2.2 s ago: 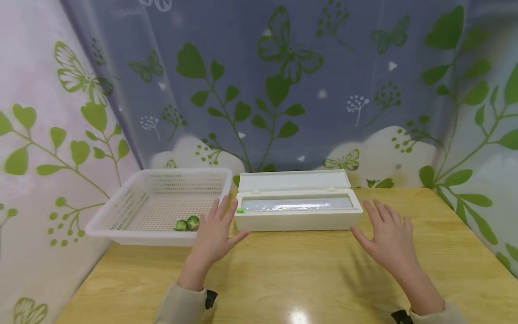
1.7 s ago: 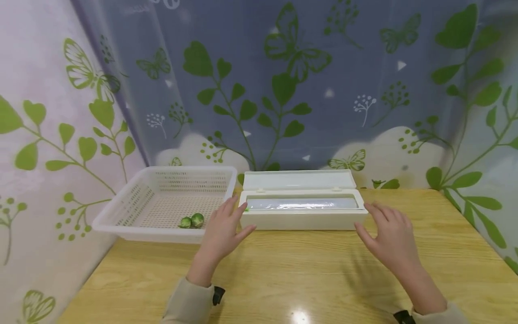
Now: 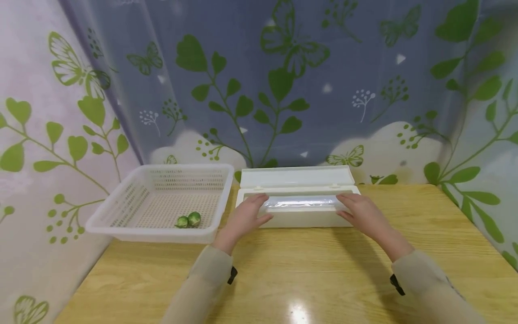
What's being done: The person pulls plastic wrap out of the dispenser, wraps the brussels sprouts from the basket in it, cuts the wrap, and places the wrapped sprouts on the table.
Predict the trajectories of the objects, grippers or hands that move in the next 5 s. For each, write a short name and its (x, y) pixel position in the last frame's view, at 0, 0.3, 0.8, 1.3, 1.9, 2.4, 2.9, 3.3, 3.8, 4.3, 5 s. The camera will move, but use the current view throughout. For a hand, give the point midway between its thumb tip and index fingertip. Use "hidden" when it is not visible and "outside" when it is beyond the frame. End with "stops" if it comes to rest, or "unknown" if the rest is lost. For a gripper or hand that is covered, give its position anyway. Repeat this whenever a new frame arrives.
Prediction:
clear plastic wrap: (300, 204) (301, 204) (302, 204) (302, 203) (301, 203) (303, 202) (302, 199) (302, 197) (302, 197) (302, 194) (303, 189)
left hand: (270, 204) (269, 207) (269, 209) (268, 206) (266, 203) (262, 202) (263, 198) (261, 195) (260, 194) (258, 189) (251, 181)
right hand: (332, 203) (332, 204) (333, 207) (333, 206) (334, 201) (340, 200) (336, 196) (339, 190) (340, 189) (340, 185) (345, 178)

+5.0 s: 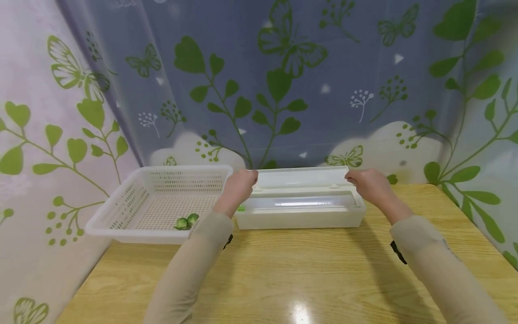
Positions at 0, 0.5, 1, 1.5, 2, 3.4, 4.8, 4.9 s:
clear plastic wrap: (301, 190) (301, 185) (303, 180) (303, 172) (303, 165) (305, 163) (314, 231) (315, 239)
left hand: (250, 182) (253, 172) (254, 161) (250, 148) (245, 135) (243, 144) (250, 263) (254, 274)
right hand: (343, 178) (346, 170) (350, 159) (353, 146) (358, 132) (367, 135) (389, 255) (387, 267)

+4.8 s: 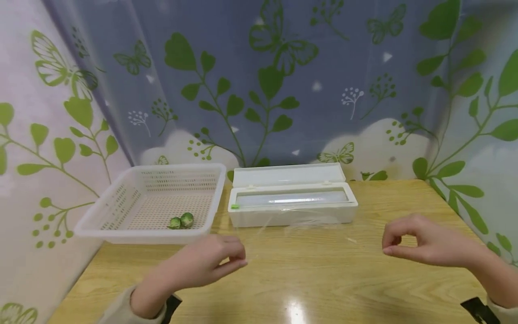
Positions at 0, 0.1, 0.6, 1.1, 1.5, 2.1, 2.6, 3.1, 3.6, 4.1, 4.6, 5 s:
clear plastic wrap: (306, 227) (307, 235) (310, 247) (312, 245) (312, 243) (303, 253) (301, 254) stops
left hand: (244, 260) (248, 271) (264, 290) (283, 272) (286, 274) (256, 286) (247, 298) (248, 300) (248, 299) (244, 303) (242, 303) (239, 303)
right hand: (379, 248) (377, 260) (370, 284) (372, 283) (370, 279) (370, 294) (370, 299) (361, 301) stops

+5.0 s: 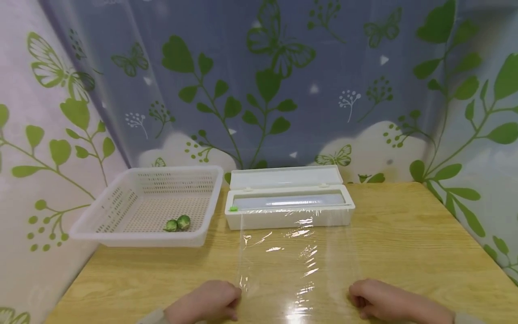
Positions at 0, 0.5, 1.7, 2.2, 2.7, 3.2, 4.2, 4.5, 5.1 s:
left hand: (236, 306) (234, 305) (224, 217) (201, 203) (184, 204) (177, 211) (179, 217) (179, 219) (180, 222)

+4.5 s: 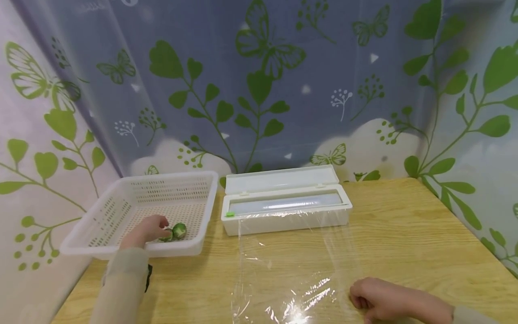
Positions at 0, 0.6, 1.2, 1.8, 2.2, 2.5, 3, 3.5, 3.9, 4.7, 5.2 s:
green brussels sprout: (167, 235) (167, 234) (167, 234) (165, 228) (171, 216) (185, 208) (212, 215) (253, 241) (279, 266) (289, 273) (290, 273)
left hand: (175, 227) (176, 230) (176, 232) (173, 226) (180, 213) (192, 206) (220, 213) (257, 237) (281, 261) (289, 269) (290, 269)

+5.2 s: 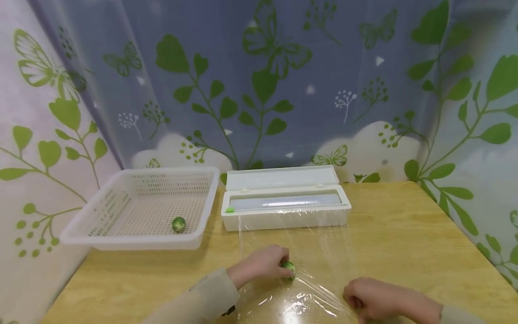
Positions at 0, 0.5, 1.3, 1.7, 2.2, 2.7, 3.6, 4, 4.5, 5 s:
clear plastic wrap: (295, 263) (294, 261) (295, 262) (295, 255) (294, 250) (293, 249) (291, 247) stops
green brussels sprout: (288, 270) (285, 274) (284, 274) (284, 274) (284, 274) (284, 274) (281, 260) stops
left hand: (288, 266) (286, 267) (255, 305) (258, 298) (251, 271) (249, 246) (247, 252) (249, 254) (251, 259) (245, 259)
right hand: (355, 306) (346, 306) (351, 303) (351, 286) (342, 265) (337, 246) (338, 252) (332, 253) (332, 266) (330, 260)

